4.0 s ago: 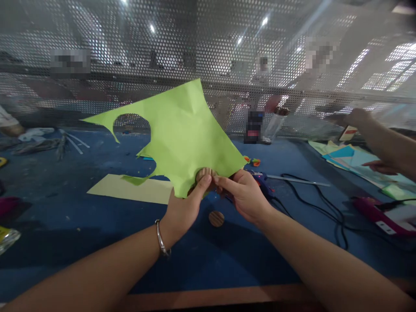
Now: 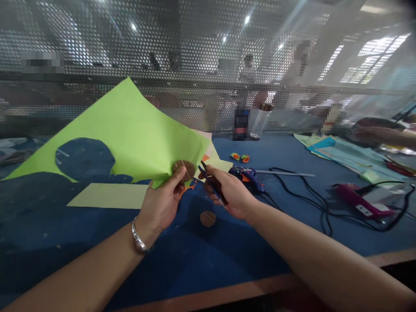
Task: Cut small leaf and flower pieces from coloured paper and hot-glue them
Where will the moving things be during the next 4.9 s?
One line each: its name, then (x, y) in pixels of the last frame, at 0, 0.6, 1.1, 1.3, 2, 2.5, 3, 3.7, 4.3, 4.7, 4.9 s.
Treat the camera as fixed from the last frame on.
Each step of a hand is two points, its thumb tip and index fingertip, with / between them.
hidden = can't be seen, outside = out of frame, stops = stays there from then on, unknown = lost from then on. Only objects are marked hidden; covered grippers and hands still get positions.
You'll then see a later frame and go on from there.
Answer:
green paper sheet with cut-outs: (133, 137) (130, 141) (131, 142) (139, 143) (138, 137) (146, 134) (153, 132) (164, 131) (175, 144) (182, 138) (181, 138)
brown cardboard disc: (183, 170) (178, 169) (179, 170) (184, 172) (187, 173) (187, 173) (188, 173) (187, 174) stops
small dark thread snips: (213, 182) (208, 181) (204, 177) (205, 179) (207, 178) (207, 176) (207, 177) (207, 179) stops
blue pen with silver tip: hidden (215, 205) (200, 217) stops
left hand: (188, 167)/(181, 163) (183, 166)/(175, 164) (184, 166)/(176, 165) (189, 168)/(181, 166) (191, 169)/(184, 164) (192, 169)/(184, 168) (194, 170)/(185, 171) (192, 170)/(187, 165) (193, 173)/(184, 164) (194, 172)/(192, 172) (195, 173)/(192, 174)
right hand: (206, 164)/(202, 178) (203, 168)/(207, 179) (199, 172)/(203, 180) (199, 171)/(204, 181) (200, 169)/(205, 180) (201, 170)/(208, 180) (199, 170)/(207, 179) (201, 172)/(204, 184) (200, 172)/(209, 183) (199, 173)/(204, 184) (199, 172)/(204, 184)

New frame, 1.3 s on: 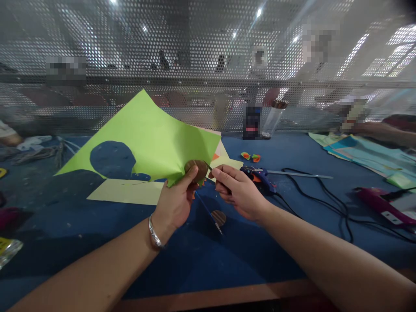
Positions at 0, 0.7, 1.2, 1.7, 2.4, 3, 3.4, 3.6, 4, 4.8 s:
green paper sheet with cut-outs: (153, 140) (152, 134) (160, 132) (166, 130) (177, 129) (188, 142) (194, 136) (193, 136) (186, 139) (171, 145)
brown cardboard disc: (196, 170) (199, 171) (198, 171) (200, 171) (199, 172) (200, 174) (197, 174) (199, 175) (192, 172) (179, 166)
left hand: (201, 166)/(193, 163) (203, 167)/(196, 162) (204, 167)/(196, 165) (205, 168)/(197, 168) (204, 168)/(199, 163) (205, 171)/(196, 161) (206, 170)/(203, 170) (206, 171)/(203, 172) unknown

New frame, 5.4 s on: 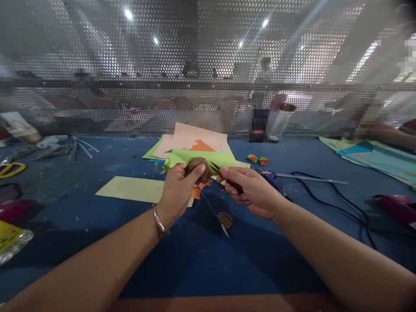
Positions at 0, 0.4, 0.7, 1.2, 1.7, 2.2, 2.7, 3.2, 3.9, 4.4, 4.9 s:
green paper sheet with cut-outs: (200, 159) (204, 158) (207, 158) (206, 157) (215, 158) (216, 157) (216, 157) (217, 157) (221, 158) (232, 160) (227, 165)
brown cardboard disc: (198, 168) (201, 169) (202, 171) (199, 168) (208, 174) (210, 174) (212, 173) (212, 174) (207, 172) (204, 169) (203, 166)
left hand: (210, 166)/(208, 167) (211, 166)/(211, 168) (212, 167)/(213, 169) (210, 165)/(210, 166) (218, 172)/(219, 172) (219, 171)/(220, 172) (219, 171)/(221, 170) (220, 172)/(222, 172) (218, 172)/(216, 169) (215, 170)/(206, 163) (214, 168)/(204, 159)
right hand: (220, 168)/(221, 182) (220, 168)/(221, 182) (221, 167)/(222, 183) (223, 166)/(222, 181) (221, 167)/(225, 182) (222, 166)/(225, 180) (222, 165)/(226, 179) (222, 166)/(227, 179) (221, 166)/(231, 183) (222, 166)/(223, 179) (224, 163)/(222, 179)

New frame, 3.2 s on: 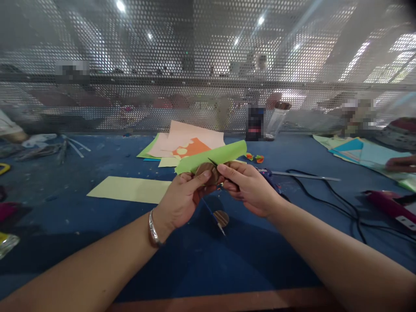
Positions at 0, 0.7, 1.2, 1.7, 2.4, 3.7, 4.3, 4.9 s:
green paper sheet with cut-outs: (212, 156) (216, 157) (227, 159) (223, 164) (207, 156) (211, 152) (211, 151) (215, 152)
brown cardboard disc: (207, 173) (202, 171) (199, 168) (198, 166) (191, 161) (203, 170) stops
left hand: (215, 171)/(217, 171) (213, 171)/(211, 168) (210, 169)/(201, 162) (209, 167)/(199, 158) (200, 163)/(193, 150) (212, 173)/(199, 163) (212, 172)/(209, 166) (212, 171)/(210, 168)

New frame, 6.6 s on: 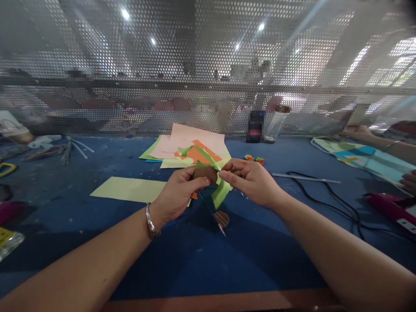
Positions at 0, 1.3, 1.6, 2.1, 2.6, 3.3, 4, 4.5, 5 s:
left hand: (214, 179)/(215, 176) (213, 186)/(213, 187) (212, 186)/(210, 188) (211, 185)/(209, 189) (213, 184)/(209, 189) (215, 180)/(214, 179) (215, 181)/(216, 180) (214, 180)/(213, 175) (213, 181)/(213, 174)

